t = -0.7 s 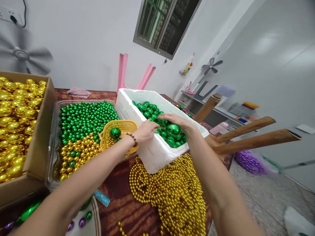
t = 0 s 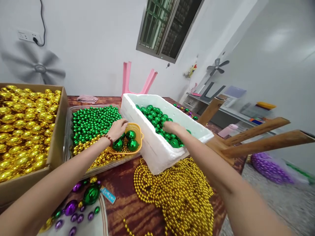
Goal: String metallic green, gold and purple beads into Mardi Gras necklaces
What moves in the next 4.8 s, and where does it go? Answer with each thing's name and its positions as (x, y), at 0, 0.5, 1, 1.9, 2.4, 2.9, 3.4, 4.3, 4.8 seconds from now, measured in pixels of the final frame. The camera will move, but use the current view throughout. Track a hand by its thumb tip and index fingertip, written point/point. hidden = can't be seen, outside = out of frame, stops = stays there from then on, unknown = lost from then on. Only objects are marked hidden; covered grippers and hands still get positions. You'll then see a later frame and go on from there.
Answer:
large metallic green bead: hidden (174, 141) (111, 171) hidden hidden hidden hidden hidden hidden
left hand: (128, 123)/(130, 125) (127, 125)/(129, 122) (106, 162)/(120, 154) unknown
right hand: (159, 120)/(161, 120) (166, 127)/(169, 125) (107, 185)/(107, 155) outside outside outside outside outside outside

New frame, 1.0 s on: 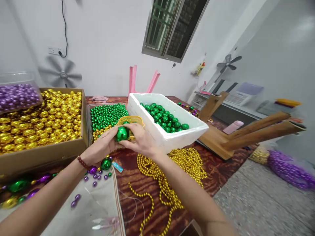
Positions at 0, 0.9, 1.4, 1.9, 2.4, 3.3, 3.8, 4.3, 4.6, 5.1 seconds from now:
large metallic green bead: (122, 134) outside outside outside outside outside outside outside outside outside
long beading needle: hidden hidden hidden hidden (98, 185) (53, 203) (51, 235) outside outside outside
left hand: (120, 127)/(127, 126) outside outside outside outside outside outside outside outside outside
right hand: (120, 141)/(120, 126) (108, 227)/(106, 229) (102, 210)/(102, 211) (105, 206)/(105, 206) (93, 220)/(100, 210) (41, 234)/(46, 235) outside outside outside outside

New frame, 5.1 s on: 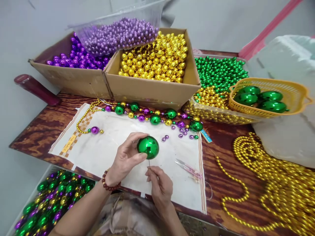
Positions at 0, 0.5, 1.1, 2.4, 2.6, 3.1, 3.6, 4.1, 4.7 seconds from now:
large metallic green bead: (148, 147) (145, 147) (142, 143) (144, 145) (143, 145) (139, 138) (148, 148) (158, 155) (166, 164)
long beading needle: (149, 163) (149, 163) (147, 159) (148, 160) (147, 161) (144, 159) (149, 162) (157, 143) (165, 153)
left hand: (145, 154)/(146, 136) (141, 152)/(143, 134) (138, 147)/(139, 132) (141, 150)/(141, 133) (140, 148)/(141, 133) (137, 141)/(136, 127) (146, 153)/(145, 138) (156, 157)/(157, 145) (165, 142)/(166, 138)
right hand: (150, 170)/(146, 170) (153, 173)/(148, 172) (152, 170)/(147, 168) (149, 170)/(145, 167) (149, 170)/(144, 167) (148, 176)/(144, 173) (151, 169)/(146, 168) (158, 164)/(156, 167) (169, 173)/(165, 176)

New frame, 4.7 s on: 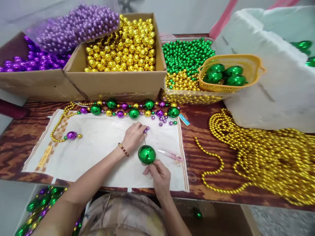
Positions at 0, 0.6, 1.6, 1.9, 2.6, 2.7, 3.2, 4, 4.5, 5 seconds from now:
large metallic green bead: (147, 155) (150, 155) (146, 158) (132, 155) (127, 149) (127, 148) (122, 153) (125, 157) (125, 153) (132, 164)
long beading needle: (145, 144) (149, 144) (147, 145) (133, 143) (132, 137) (131, 137) (123, 142) (124, 145) (126, 143) (150, 149)
small metallic green bead: hidden hidden hidden hidden (131, 122) (127, 122) (105, 126) (110, 131) (113, 136) hidden
left hand: (145, 133)/(146, 129) (154, 126)/(155, 123) (140, 127)/(141, 126) (128, 127)/(131, 127) (134, 124)/(138, 122) (131, 123)/(135, 121) (110, 124)/(114, 123) (115, 129)/(114, 128) (119, 133)/(121, 130) (148, 149)/(148, 154)
right hand: (149, 162)/(146, 166) (152, 163)/(147, 165) (147, 168)/(144, 170) (134, 165)/(133, 169) (130, 159)/(129, 162) (129, 159)/(129, 161) (129, 164)/(127, 168) (133, 169)/(131, 172) (133, 166)/(135, 163) (153, 152)/(153, 147)

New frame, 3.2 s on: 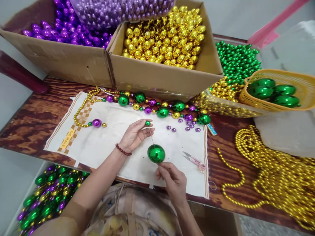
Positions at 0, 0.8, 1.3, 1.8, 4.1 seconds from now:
large metallic green bead: (156, 153) (160, 159) (161, 155) (178, 170) (109, 126)
long beading needle: (153, 142) (155, 145) (157, 143) (189, 156) (163, 134)
small metallic green bead: (148, 123) (151, 129) (156, 134) hidden (118, 128)
left hand: (148, 121)/(150, 121) (148, 127)/(151, 126) (158, 133)/(157, 130) (189, 156)/(187, 160) (162, 37)/(162, 34)
right hand: (160, 166)/(158, 169) (165, 172)/(162, 174) (166, 169)/(165, 165) (194, 160)/(190, 154) (172, 149)/(161, 147)

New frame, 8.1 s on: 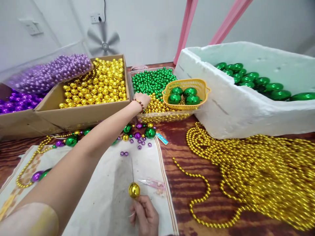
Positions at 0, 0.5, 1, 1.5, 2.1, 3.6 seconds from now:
long beading needle: (133, 175) (135, 172) (120, 171) (120, 172) (116, 173) hidden
medium metallic gold bead: (134, 190) (135, 189) (123, 188) (123, 189) (120, 188) hidden
small metallic green bead: hidden (147, 122) (110, 147) (106, 152) (103, 152) hidden
left hand: (145, 102)/(147, 103) (146, 120)/(150, 118) (110, 144)/(114, 145) (106, 146)/(112, 150) (103, 143)/(109, 152) (12, 104)/(20, 105)
right hand: (137, 199)/(133, 207) (136, 200)/(133, 207) (125, 205)/(122, 208) (125, 206)/(123, 209) (121, 204)/(121, 207) unknown

